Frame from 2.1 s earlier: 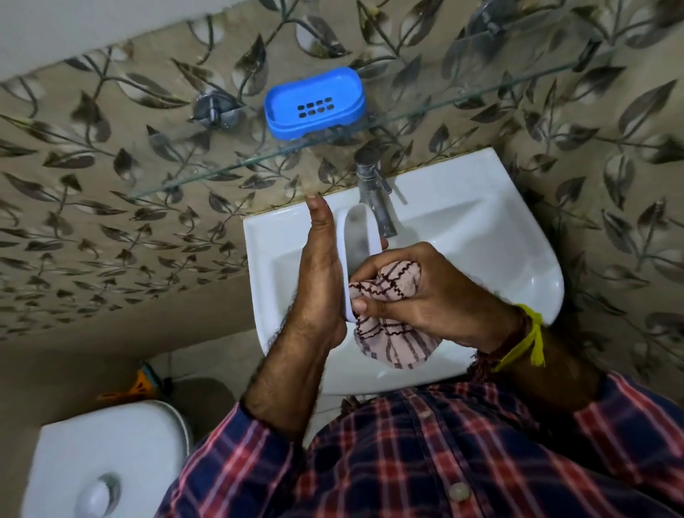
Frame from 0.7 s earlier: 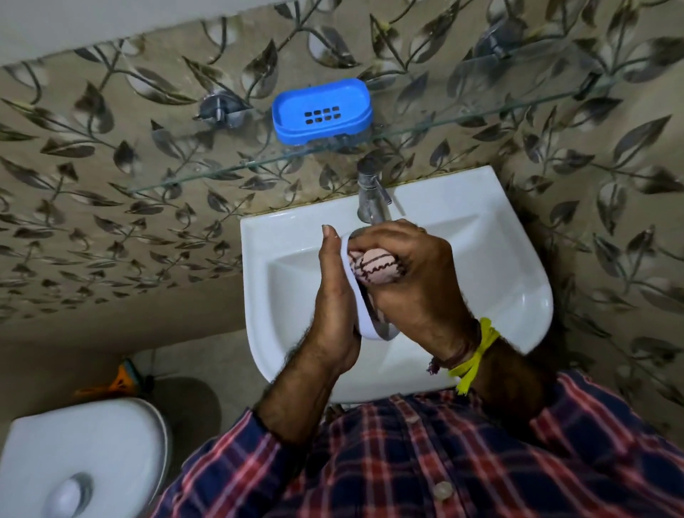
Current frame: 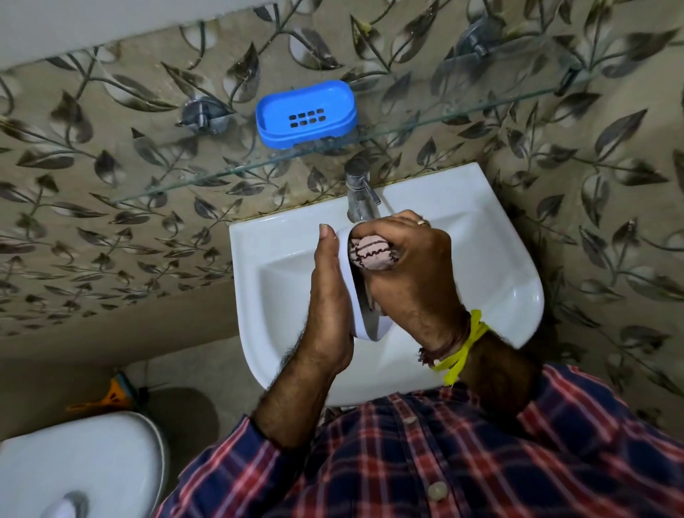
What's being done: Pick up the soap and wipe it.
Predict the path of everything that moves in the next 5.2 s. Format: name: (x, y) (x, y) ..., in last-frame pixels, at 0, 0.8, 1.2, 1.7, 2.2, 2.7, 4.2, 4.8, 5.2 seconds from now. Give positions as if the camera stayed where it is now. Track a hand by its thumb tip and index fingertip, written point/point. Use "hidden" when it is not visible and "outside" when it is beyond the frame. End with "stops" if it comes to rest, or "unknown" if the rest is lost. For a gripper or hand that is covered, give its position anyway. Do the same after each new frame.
white soap case lid with blue print: (361, 283) (346, 273) (353, 278) (338, 262) (335, 259) (345, 263) (351, 276) (359, 257) (346, 280)
pink checked cloth: (373, 252) (367, 281) (372, 274) (363, 289) (363, 296) (361, 286) (392, 298) (424, 225) (386, 256)
left hand: (327, 233)/(385, 235) (304, 224)/(379, 232) (310, 230)/(384, 235) (300, 218)/(369, 227) (295, 213)/(363, 225) (312, 208)/(376, 230) (327, 216)/(347, 217) (381, 271)/(350, 273) (369, 282)/(350, 282)
right hand: (363, 254)/(353, 240) (352, 288)/(340, 264) (357, 280)/(349, 261) (345, 307)/(336, 280) (346, 311)/(334, 289) (370, 297)/(361, 288) (341, 314)/(353, 285) (397, 224)/(398, 201) (371, 270)/(353, 242)

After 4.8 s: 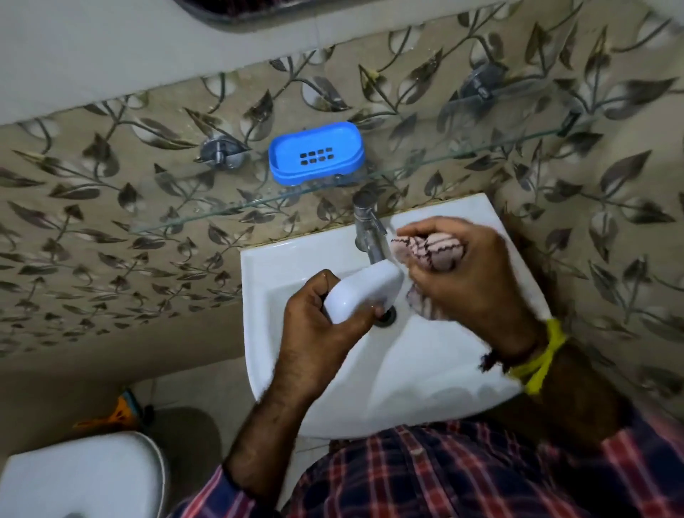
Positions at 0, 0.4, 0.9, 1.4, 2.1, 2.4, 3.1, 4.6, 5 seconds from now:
white soap case lid with blue print: (363, 292) (350, 314) (322, 319) (321, 307) (345, 332) (343, 328) (333, 312) (330, 308) (339, 313)
pink checked cloth: (427, 262) (390, 291) (374, 320) (387, 292) (390, 300) (389, 297) (392, 296) (394, 286) (384, 286)
left hand: (384, 306)/(354, 308) (373, 316)/(354, 317) (350, 315)/(329, 314) (339, 311)/(311, 300) (370, 320)/(348, 310) (372, 319)/(345, 308) (357, 306)/(332, 293) (337, 315)/(310, 277) (364, 322)/(332, 312)
right hand: (401, 260)/(402, 238) (375, 304)/(358, 276) (356, 316)/(340, 290) (360, 290)/(359, 261) (368, 307)/(352, 273) (371, 308)/(352, 271) (356, 292)/(355, 264) (356, 299)/(353, 272) (364, 297)/(348, 274)

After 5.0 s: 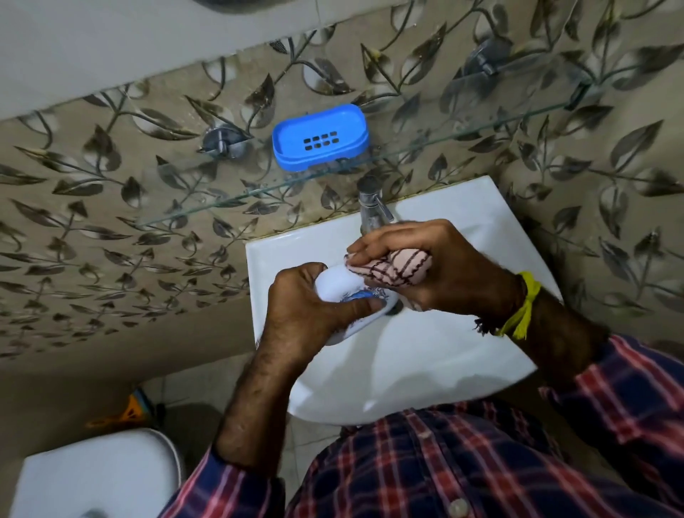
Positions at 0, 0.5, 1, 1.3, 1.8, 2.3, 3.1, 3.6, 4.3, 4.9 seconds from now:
white soap case lid with blue print: (351, 297) (351, 301) (354, 303) (350, 304) (348, 296) (327, 282) (364, 321) (358, 323) (340, 292) (331, 266)
pink checked cloth: (395, 268) (388, 275) (392, 263) (397, 264) (412, 274) (415, 307) (387, 287) (380, 318) (376, 311) (386, 325)
left hand: (376, 306)/(343, 297) (383, 302)/(346, 295) (382, 301)/(365, 284) (377, 295)/(351, 272) (371, 287)/(356, 266) (346, 270)/(320, 249) (318, 275)/(372, 274) (322, 276)/(377, 284) (305, 241)/(362, 258) (302, 224)/(334, 231)
right hand: (376, 280)/(359, 257) (368, 281)/(352, 254) (363, 271)/(356, 247) (369, 272)/(356, 243) (380, 255)/(381, 237) (382, 287)/(381, 275) (381, 293)/(362, 271) (385, 319)/(351, 293) (372, 316)/(344, 288) (377, 322)/(357, 301)

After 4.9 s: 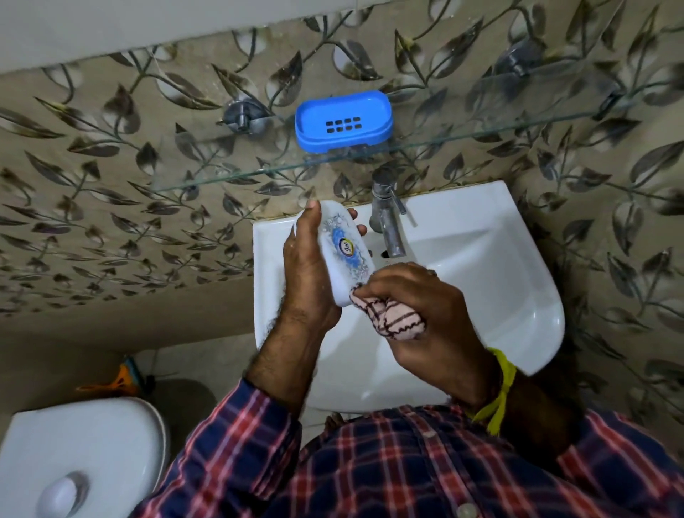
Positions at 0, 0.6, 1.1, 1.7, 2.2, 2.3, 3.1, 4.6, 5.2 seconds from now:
white soap case lid with blue print: (341, 252) (348, 262) (351, 265) (368, 279) (352, 283) (354, 283) (345, 267) (354, 290) (343, 279)
pink checked cloth: (391, 315) (393, 294) (386, 281) (391, 250) (390, 264) (389, 266) (401, 282) (367, 265) (373, 290)
left hand: (317, 206)/(347, 218) (323, 212)/(365, 224) (326, 211)/(382, 228) (335, 232)/(391, 233) (327, 237)/(370, 240) (327, 238)/(377, 242) (314, 221)/(366, 223) (317, 235)/(383, 223) (278, 232)/(357, 241)
right hand: (382, 311)/(364, 288) (383, 294)/(370, 270) (389, 286)/(360, 254) (388, 261)/(370, 227) (383, 274)/(366, 238) (383, 274)/(365, 240) (396, 285)/(376, 254) (368, 272)/(338, 237) (372, 289)/(341, 268)

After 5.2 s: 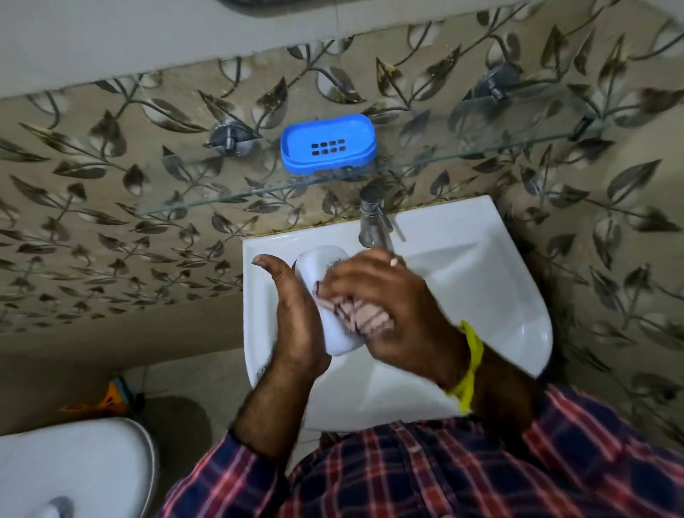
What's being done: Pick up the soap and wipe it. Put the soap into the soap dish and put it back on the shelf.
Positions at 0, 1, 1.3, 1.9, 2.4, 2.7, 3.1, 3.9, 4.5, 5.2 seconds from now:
white soap case lid with blue print: (330, 299) (326, 284) (320, 278) (332, 289) (326, 342) (325, 349) (340, 338) (260, 325) (262, 313) (379, 266)
pink checked cloth: (359, 312) (383, 316) (375, 329) (384, 278) (394, 330) (398, 336) (413, 315) (269, 248) (279, 249) (279, 249)
left hand: (264, 254)/(344, 260) (298, 247)/(316, 238) (301, 249)/(311, 243) (333, 265)/(337, 258) (319, 305)/(323, 294) (327, 316)/(327, 308) (352, 302)/(346, 302) (274, 296)/(261, 295) (254, 278)/(253, 282) (272, 166)/(270, 172)
right hand: (359, 310)/(327, 290) (363, 285)/(364, 288) (355, 303)/(352, 301) (363, 244)/(360, 241) (392, 312)/(383, 301) (396, 313)/(399, 304) (416, 300)/(418, 290) (274, 231)/(279, 229) (292, 263)/(299, 256) (377, 275)/(379, 243)

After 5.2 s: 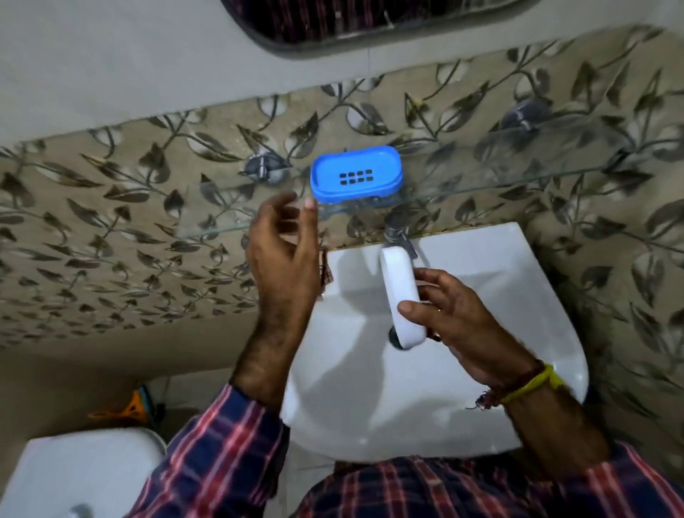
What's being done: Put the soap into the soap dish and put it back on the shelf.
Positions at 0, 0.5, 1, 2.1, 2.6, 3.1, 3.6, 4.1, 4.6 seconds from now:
white soap case lid with blue print: (403, 296) (434, 259) (410, 272) (381, 307) (385, 318) (381, 322) (377, 311) (391, 222) (364, 153)
blue slotted soap dish base: (356, 175) (369, 168) (374, 308) (357, 307) (364, 319) (360, 322) (364, 312) (377, 245) (370, 180)
left hand: (302, 199)/(299, 203) (323, 156)/(312, 159) (349, 260)/(351, 263) (345, 286)/(338, 259) (361, 297)/(351, 263) (357, 301)/(352, 268) (361, 285)/(362, 252) (375, 231)/(329, 203) (357, 190)/(318, 155)
right hand: (401, 306)/(403, 273) (435, 272)/(437, 234) (414, 278)/(409, 253) (382, 320)/(389, 275) (381, 337)/(392, 282) (375, 344)/(385, 284) (374, 317)/(387, 267) (399, 272)/(411, 207) (391, 189)/(381, 140)

